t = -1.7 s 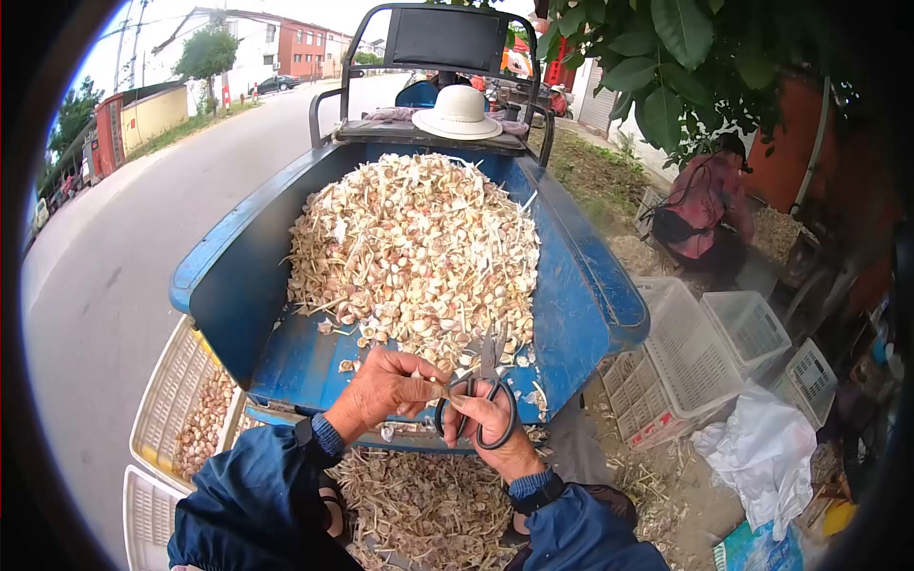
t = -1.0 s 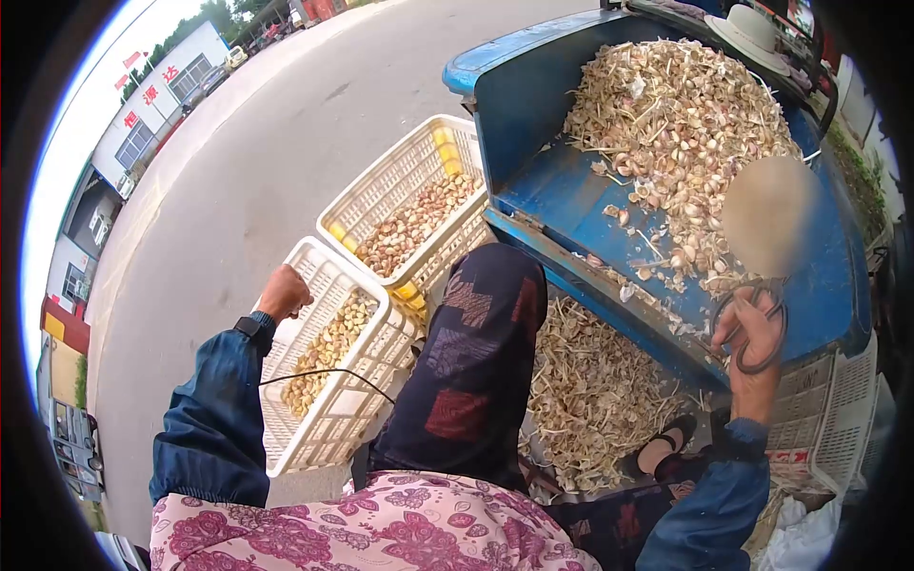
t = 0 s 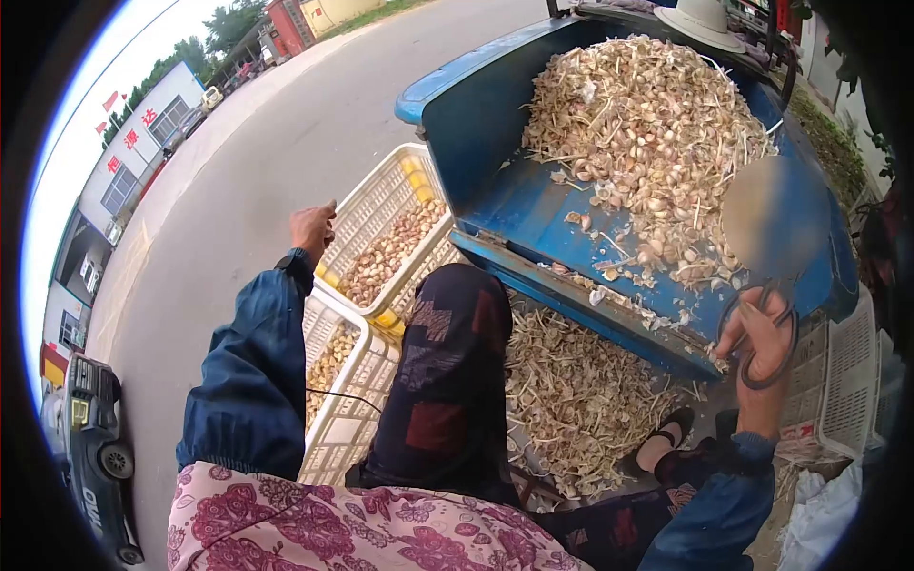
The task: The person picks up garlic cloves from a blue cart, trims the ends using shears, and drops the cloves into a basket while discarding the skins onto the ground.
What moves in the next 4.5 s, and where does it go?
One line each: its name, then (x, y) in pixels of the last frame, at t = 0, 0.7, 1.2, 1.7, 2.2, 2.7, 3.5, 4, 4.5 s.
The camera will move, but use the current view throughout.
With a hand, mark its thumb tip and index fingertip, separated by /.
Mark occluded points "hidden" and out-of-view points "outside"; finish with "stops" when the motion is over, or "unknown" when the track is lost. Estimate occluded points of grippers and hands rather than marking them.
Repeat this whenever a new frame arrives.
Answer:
black-handled metal shears: (768, 307) (805, 309) (785, 315) (772, 313) (774, 316) (765, 316) (759, 312) (723, 327) (690, 330)
garlic clove: hidden hidden hidden hidden hidden hidden hidden (636, 226) (678, 275)
left hand: (330, 197)/(332, 218) (598, 209)/(595, 206) (600, 219)/(601, 219) (615, 216)/(612, 218) (615, 230)/(609, 231) (617, 200)/(624, 200) (617, 199)/(619, 200) (638, 227)/(634, 228) (678, 271)/(681, 272)
right hand: (751, 303)/(741, 297) (774, 313)/(764, 312) (756, 327)/(749, 325) (741, 330)/(738, 330) (744, 337)/(741, 335) (737, 338)/(736, 334) (730, 335)/(732, 329) (700, 339)/(708, 350) (667, 352)/(700, 350)

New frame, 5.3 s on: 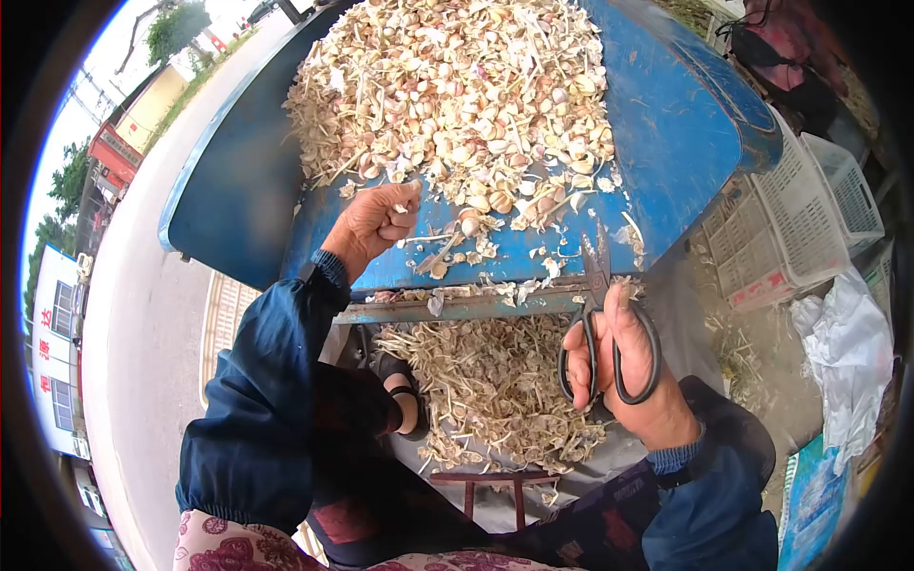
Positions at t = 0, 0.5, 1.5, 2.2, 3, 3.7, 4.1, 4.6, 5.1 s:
black-handled metal shears: (603, 307) (594, 297) (520, 306) (529, 309) (584, 269) (620, 267) (621, 263) (674, 265) (589, 335)
garlic clove: hidden hidden (467, 243) (413, 346) hidden hidden hidden hidden hidden
left hand: (412, 195)/(424, 192) (436, 181)/(446, 178) (461, 250)/(467, 248) (402, 355)/(419, 344) (336, 234)/(336, 230) (393, 230)/(395, 201) (456, 248)/(461, 214) (482, 263)/(481, 240) (480, 271)/(483, 269)
right hand: (629, 283)/(571, 345) (597, 294)/(571, 350) (506, 337)/(548, 327) (520, 319)/(538, 366) (570, 271)/(574, 327) (609, 264)/(604, 323) (612, 266)/(609, 324) (665, 274)/(646, 326) (564, 363)/(598, 379)

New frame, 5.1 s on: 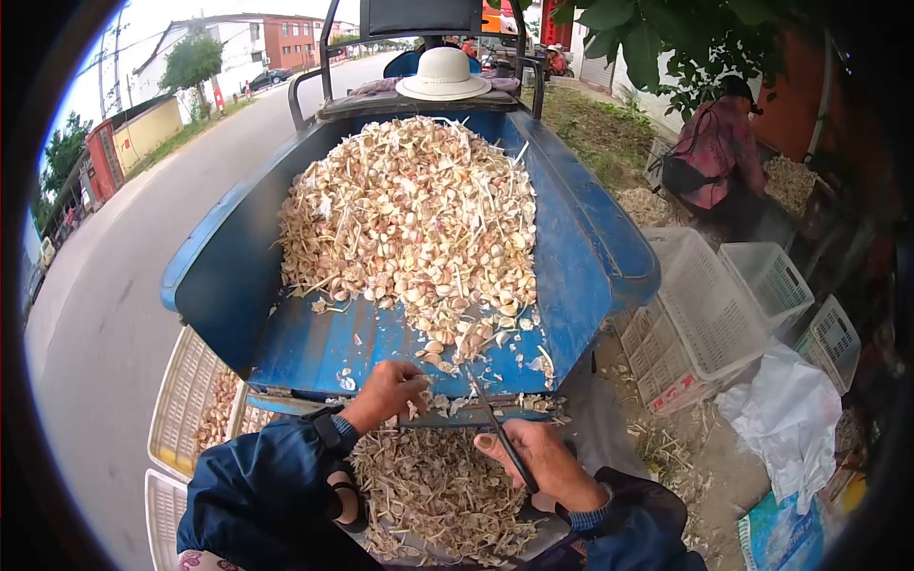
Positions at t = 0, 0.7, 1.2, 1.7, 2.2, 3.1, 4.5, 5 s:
black-handled metal shears: (497, 425) (473, 443) (499, 435) (511, 426) (496, 424) (507, 426) (476, 392) (476, 385)
garlic clove: (426, 385) (432, 403) hidden hidden hidden hidden hidden hidden
garlic clove: hidden hidden hidden hidden (459, 384) (466, 421) (411, 378) (205, 388)
left hand: (424, 386)/(426, 385) (434, 407)/(438, 401) (420, 372)/(421, 371) (441, 348)/(437, 345) (463, 383)/(462, 379) (468, 423)/(468, 416) (402, 375)/(414, 370) (206, 386)/(202, 384)
right hand: (479, 441)/(506, 456) (458, 462)/(496, 453) (500, 431)/(483, 475) (504, 428)/(498, 468) (476, 444)/(513, 440) (484, 437)/(504, 446) (454, 406)/(462, 413) (459, 400)/(466, 409)

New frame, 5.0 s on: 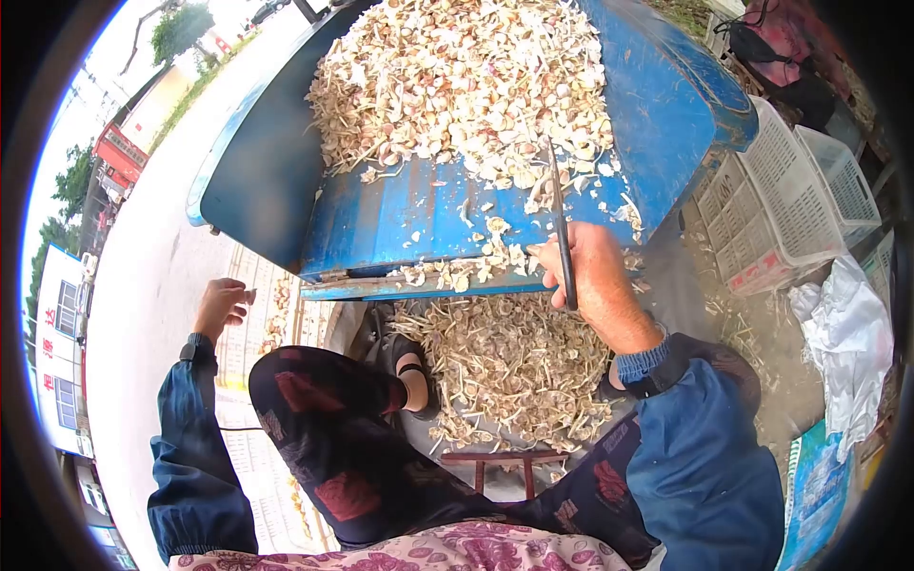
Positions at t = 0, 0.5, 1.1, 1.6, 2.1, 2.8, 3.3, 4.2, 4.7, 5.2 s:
black-handled metal shears: (561, 228) (610, 213) (585, 236) (566, 261) (622, 254) (615, 257) (567, 262) (557, 274) (561, 288) (603, 260)
garlic clove: hidden (490, 170) (492, 180) (517, 197) hidden hidden hidden hidden hidden hidden
garlic clove: hidden hidden hidden hidden hidden (526, 185) (506, 216) (514, 240) (517, 255) (518, 257)
left hand: (250, 292)/(248, 292) (484, 176)/(490, 162) (496, 176)/(495, 177) (522, 199)/(518, 196) (512, 186)/(509, 195) (528, 186)/(505, 193) (515, 225)/(515, 211) (520, 258)/(506, 236) (520, 268)/(508, 248) (528, 266)/(524, 253)
right hand: (542, 248)/(551, 261) (585, 237)/(596, 261) (557, 265)/(601, 270) (544, 285)/(587, 280) (626, 248)/(600, 304) (602, 269)/(608, 313) (550, 298)/(592, 281) (546, 314)/(588, 288) (548, 326)/(595, 307) (583, 273)/(603, 306)

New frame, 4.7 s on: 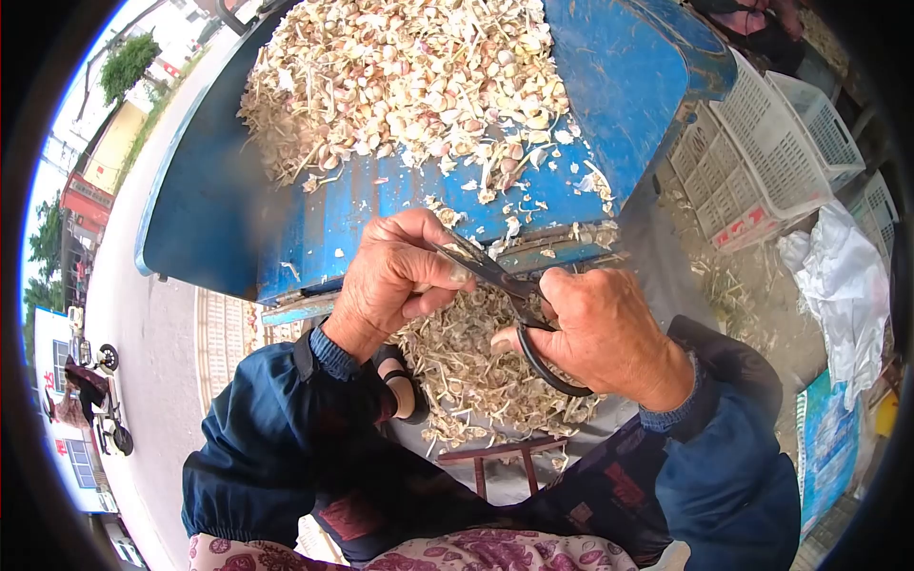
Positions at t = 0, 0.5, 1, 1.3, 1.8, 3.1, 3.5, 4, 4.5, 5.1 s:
black-handled metal shears: (517, 290) (560, 255) (631, 211) (651, 219) (634, 217) (603, 222) (608, 212) (606, 203) stops
left hand: (462, 275)/(446, 253) (469, 274)/(464, 257) (473, 170)/(479, 169) (487, 183)/(486, 186) (446, 206)/(438, 211) (450, 167)/(445, 173) (407, 142)/(401, 164) (436, 173)/(439, 166) (461, 181)/(458, 182) (440, 172)/(440, 167)
right hand: (507, 337)/(561, 307) (534, 278)/(569, 308) (619, 208)/(609, 265) (633, 223)/(631, 275) (609, 229)/(627, 282) (575, 249)/(598, 282) (581, 228)/(601, 266) (579, 239)/(603, 270) stops

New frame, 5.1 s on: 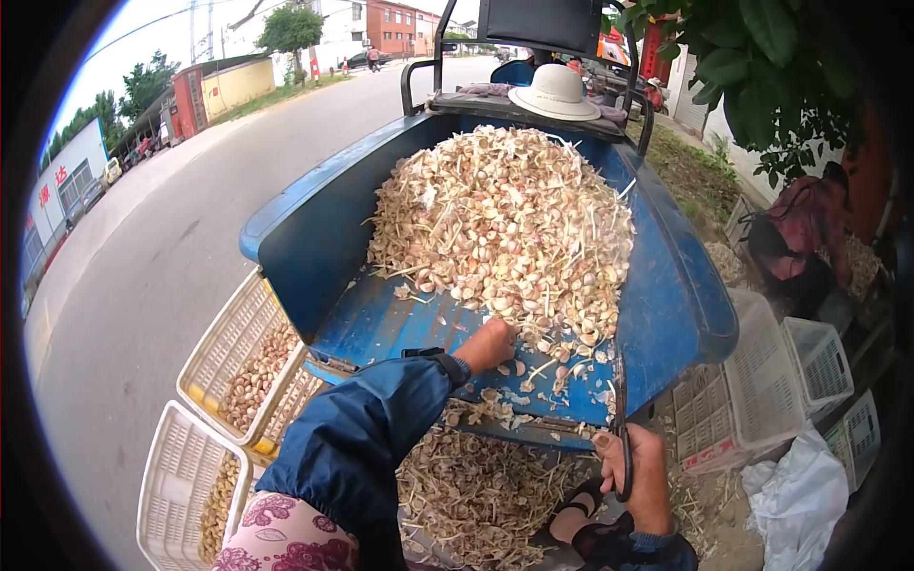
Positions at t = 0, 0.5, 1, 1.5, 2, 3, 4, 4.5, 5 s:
black-handled metal shears: (620, 417) (618, 416) (634, 413) (651, 412) (663, 425) (644, 430) (599, 443) (574, 443) (588, 446)
garlic clove: hidden hidden hidden hidden hidden hidden (549, 373) (549, 400) (549, 417)
left hand: (510, 347)/(511, 344) (404, 340)/(401, 335) (407, 357)/(409, 353) (512, 368)/(512, 364) (564, 368)/(560, 366) (539, 353)/(535, 356) (554, 382)/(550, 375) (550, 411)/(546, 402) (551, 426)/(549, 419)
right hand: (594, 435)/(600, 450) (594, 434)/(601, 452) (609, 418)/(610, 439) (630, 424)/(627, 441) (647, 433)/(640, 452) (631, 433)/(620, 455) (579, 455)/(604, 462) (553, 465)/(591, 463) (582, 448)/(569, 483)

